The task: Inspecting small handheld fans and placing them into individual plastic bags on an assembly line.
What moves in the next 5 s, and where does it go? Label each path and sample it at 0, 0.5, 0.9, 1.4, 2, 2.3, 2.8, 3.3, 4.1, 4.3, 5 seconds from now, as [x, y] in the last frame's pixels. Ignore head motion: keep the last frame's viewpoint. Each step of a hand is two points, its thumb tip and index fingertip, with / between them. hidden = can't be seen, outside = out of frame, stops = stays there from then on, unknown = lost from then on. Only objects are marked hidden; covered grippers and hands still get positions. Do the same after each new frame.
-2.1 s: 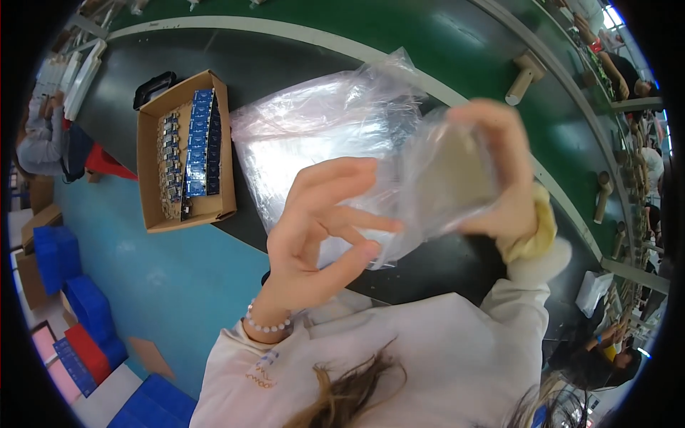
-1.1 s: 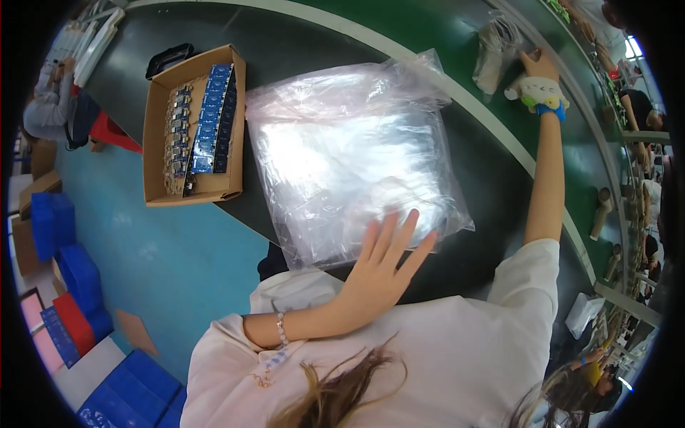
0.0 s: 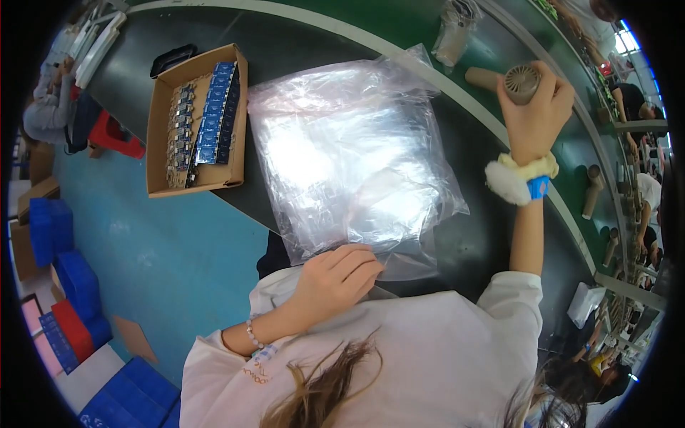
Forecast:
beige handheld fan: [508, 82] [490, 102] [502, 232] [496, 223] [440, 231] [447, 230] [444, 211] [461, 264] [501, 58] stops
beige handheld fan: [593, 189] [593, 189] [593, 189] [593, 189] [593, 189] [593, 189] [593, 189] [593, 189] [593, 189] [593, 189] [555, 107]
small clear plastic bag: [394, 230] [382, 225] [368, 210] [383, 204] [387, 210] [409, 209] [432, 211] [449, 258] [502, 58] stops
large pack of clear plastic bags: [348, 158] [348, 158] [348, 158] [348, 158] [348, 158] [348, 158] [348, 158] [348, 158] [345, 147] [347, 144] [350, 143]
left hand: [370, 270]/[378, 265] [379, 268]/[379, 260] [378, 250]/[386, 242] [404, 243]/[416, 205] [419, 287]/[442, 211] [431, 294]/[462, 253] [436, 289]/[458, 275] [424, 320]/[442, 319] [379, 257]/[399, 239] [373, 257]/[395, 250] [372, 251]/[384, 237]
right hand: [506, 78]/[533, 61] [486, 114]/[509, 90] [565, 272]/[554, 184] [506, 244]/[518, 186] [475, 295]/[469, 199] [464, 291]/[463, 207] [443, 274]/[474, 166] [466, 301]/[450, 222] [542, 66]/[538, 61] [556, 90]/[569, 86] [550, 113]/[561, 97]

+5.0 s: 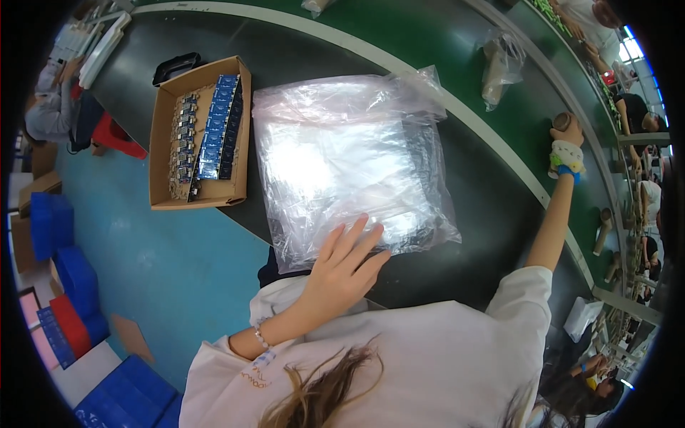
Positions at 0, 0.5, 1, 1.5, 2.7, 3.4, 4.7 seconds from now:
beige handheld fan: [561, 131] [553, 129] [563, 162] [543, 175] [458, 254] [469, 218] [545, 91]
small clear plastic bag: hidden [390, 229] [388, 236] [394, 243] [409, 227] [454, 208] [542, 93]
left hand: [372, 267]/[384, 255] [368, 269]/[386, 258] [362, 264]/[374, 256] [364, 275]/[367, 257] [437, 287]/[458, 219] [452, 284]/[487, 261] [392, 277]/[406, 235]
right hand: [555, 128]/[566, 111] [562, 118]/[578, 99] [571, 154]/[590, 132] [533, 176]/[547, 151] [483, 295]/[484, 204] [449, 272]/[496, 200] [544, 72]/[538, 72]

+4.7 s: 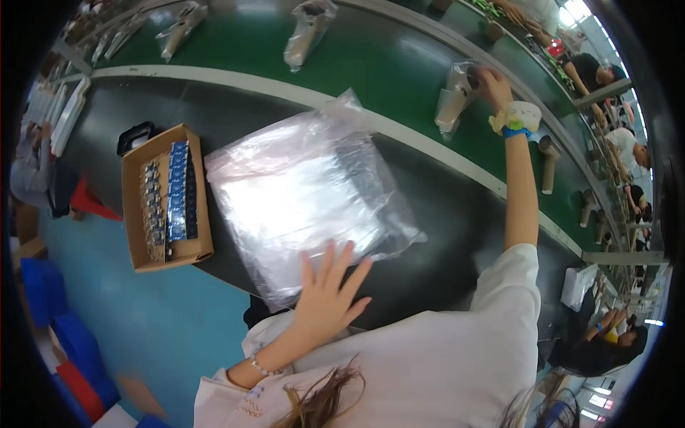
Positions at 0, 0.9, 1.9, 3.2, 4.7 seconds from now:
beige handheld fan: [457, 96] outside stops
beige handheld fan: [549, 160] [560, 154] [558, 182] [541, 191] [376, 273]
small clear plastic bag: [456, 98] outside stops
small clear plastic bag: hidden hidden [326, 274] [322, 265] [322, 252]
large pack of clear plastic bags: [305, 201] [288, 209] stops
left hand: [365, 300]/[367, 260] [338, 276]/[305, 233] [305, 315]/[315, 297] [314, 299]/[314, 299] [337, 292]/[355, 282]
right hand: [483, 66]/[477, 68] [559, 142]/[567, 139] [570, 176]/[578, 170] [577, 189]/[564, 181] [385, 272]/[387, 219]

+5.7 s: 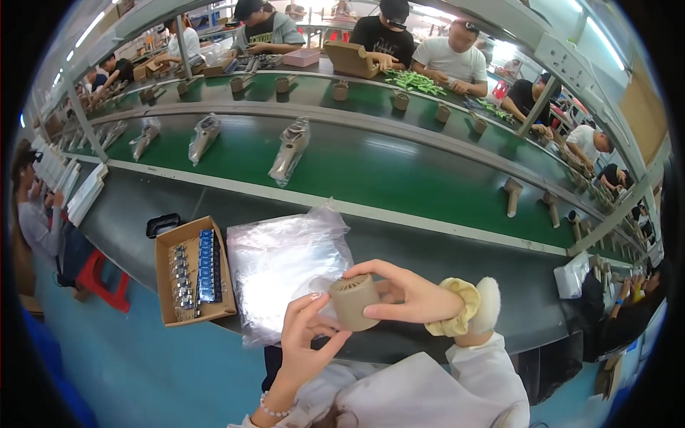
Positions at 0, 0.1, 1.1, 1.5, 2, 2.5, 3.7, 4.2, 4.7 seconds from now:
beige handheld fan: [349, 300] [353, 302] [331, 294] [328, 139] [395, 163] [387, 163] hidden hidden hidden
beige handheld fan: [512, 195] [512, 195] [512, 195] [512, 195] [512, 195] [485, 180] [488, 203] [488, 228] [453, 339]
small clear plastic bag: [318, 294] [320, 295] [326, 292] [329, 146] [396, 165] [387, 164] hidden hidden hidden
left hand: [345, 333]/[328, 296] [349, 338]/[329, 294] [332, 326]/[319, 271] [350, 323]/[357, 312] [325, 323]/[319, 299] [328, 333]/[334, 314] [321, 340]/[320, 337] [320, 352]/[327, 350] [342, 332]/[343, 321]
right hand: [368, 310]/[349, 274] [372, 320]/[351, 278] [343, 329]/[313, 252] [386, 152]/[385, 144] [415, 146]/[418, 148] [482, 184]/[493, 171] [495, 196]/[500, 199] [506, 227]/[492, 222] [499, 324]/[427, 311]

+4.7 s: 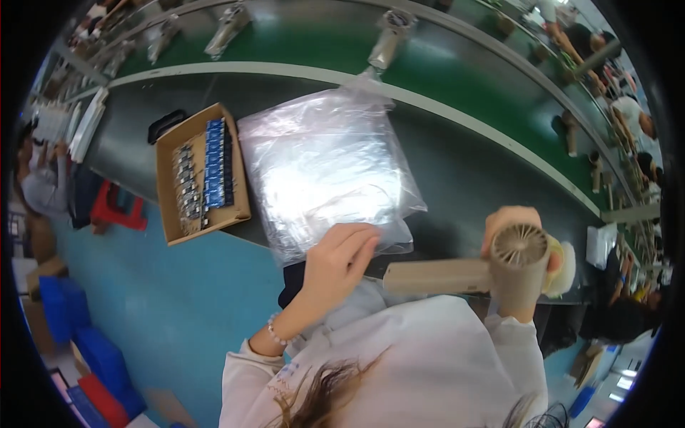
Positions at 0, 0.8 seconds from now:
beige handheld fan: [487, 270] [409, 223]
small clear plastic bag: [369, 219] [347, 213]
left hand: [372, 244]/[376, 231] [396, 260]/[394, 201]
right hand: [560, 284]/[481, 237] [419, 239]/[418, 198]

